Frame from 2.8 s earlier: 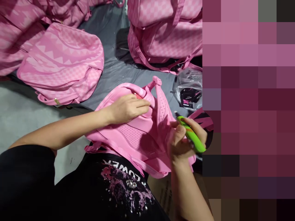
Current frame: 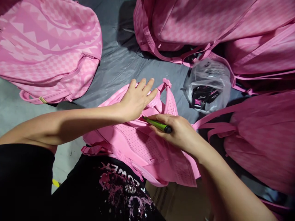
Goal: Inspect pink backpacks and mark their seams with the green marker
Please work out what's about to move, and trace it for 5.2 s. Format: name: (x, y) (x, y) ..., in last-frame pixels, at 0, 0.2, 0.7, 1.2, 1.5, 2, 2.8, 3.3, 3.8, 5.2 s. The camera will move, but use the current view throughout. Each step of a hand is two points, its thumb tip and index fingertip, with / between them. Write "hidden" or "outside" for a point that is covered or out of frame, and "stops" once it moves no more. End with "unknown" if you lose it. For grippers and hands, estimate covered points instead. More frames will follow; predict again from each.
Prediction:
green marker: (158, 125) (157, 125) (156, 124) (154, 123) (152, 123) (151, 125) (138, 129) (137, 125) (136, 121) (131, 118)
pink backpack: (143, 136) (143, 137) (143, 137) (140, 135) (138, 136) (143, 140) (147, 148) (147, 149) (147, 147) (144, 141)
left hand: (144, 107)/(157, 90) (144, 108)/(157, 90) (146, 108)/(158, 90) (143, 106)/(157, 90) (142, 104)/(157, 90) (135, 110)/(156, 91) (118, 108)/(142, 84) (118, 107)/(131, 81) (117, 107)/(132, 81) (117, 104)/(133, 81)
right hand: (150, 126)/(146, 121) (150, 125)/(144, 120) (149, 125)/(142, 120) (148, 125)/(143, 120) (148, 124)/(143, 119) (146, 124)/(141, 119) (133, 131)/(129, 124) (132, 125)/(130, 116) (127, 119)/(125, 114) (127, 117)/(125, 112)

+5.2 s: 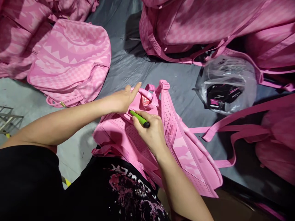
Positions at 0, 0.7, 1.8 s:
green marker: (139, 118) (138, 118) (213, 105)
right hand: (135, 118)/(133, 113) (133, 117)/(132, 112) (216, 108)/(211, 108)

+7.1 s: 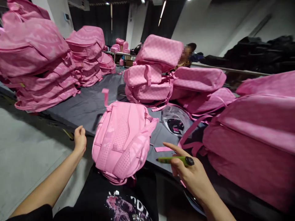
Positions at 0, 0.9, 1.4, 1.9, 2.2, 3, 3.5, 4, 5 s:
green marker: (175, 160) (143, 154) (147, 159) (147, 159) (146, 157) (161, 153) (160, 141) (158, 140) (160, 138)
pink backpack: (124, 140) (128, 143) (129, 141) (132, 140) (132, 138) (133, 137) (132, 136) (131, 134) (130, 133)
left hand: (87, 125)/(88, 123) (147, 136)/(147, 132) (153, 138)/(150, 133) (148, 118)/(141, 113) (153, 137)/(146, 131) (147, 138)/(144, 128) (149, 138)/(144, 135) stops
right hand: (169, 153)/(163, 145) (141, 155)/(138, 148) (144, 160)/(143, 152) (143, 160)/(143, 153) (143, 160)/(143, 153) (154, 150)/(158, 143) (155, 135)/(155, 137) stops

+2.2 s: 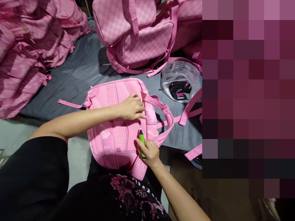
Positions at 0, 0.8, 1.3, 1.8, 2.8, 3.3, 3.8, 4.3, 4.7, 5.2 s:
green marker: (142, 143) (157, 139) (156, 122) (153, 121) (156, 119) (152, 117) (154, 117) (155, 119) (134, 149) (168, 185)
pink backpack: (121, 126) (122, 124) (120, 122) (119, 121) (118, 120) (117, 120) (117, 120) (117, 122) (114, 130) (116, 160)
left hand: (147, 118)/(138, 111) (139, 120)/(135, 108) (141, 121)/(136, 116) (140, 121)/(136, 117) (140, 120)/(136, 116) (139, 119)/(136, 116) (139, 119)/(135, 116) (140, 120)/(135, 116) (131, 112)/(126, 105) (125, 153)/(110, 143)
right hand: (139, 145)/(136, 140) (148, 136)/(152, 127) (148, 116)/(149, 118) (145, 116)/(147, 117) (146, 115)/(149, 116) (143, 114)/(146, 116) (144, 114)/(147, 115) (146, 114)/(148, 115) (132, 142)/(128, 133) (154, 164)/(149, 173)

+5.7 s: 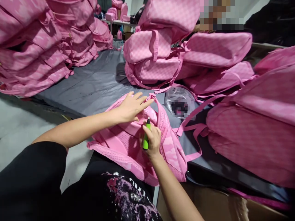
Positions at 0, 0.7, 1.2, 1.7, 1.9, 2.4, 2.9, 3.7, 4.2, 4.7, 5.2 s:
green marker: (147, 134) (150, 133) (161, 115) (155, 113) (155, 113) (155, 114) (154, 113) (154, 118) (150, 122) stops
left hand: (140, 116)/(154, 98) (142, 120)/(159, 105) (144, 118)/(157, 103) (143, 116)/(156, 102) (142, 115)/(156, 104) (140, 117)/(155, 102) (139, 119)/(155, 103) (142, 113)/(153, 103) (143, 111)/(153, 103) stops
right hand: (142, 133)/(143, 126) (144, 131)/(146, 125) (146, 118)/(158, 109) (145, 122)/(154, 106) (146, 121)/(154, 105) (146, 121)/(154, 106) (145, 121)/(153, 106) (150, 116)/(147, 118) (147, 122)/(141, 119) stops

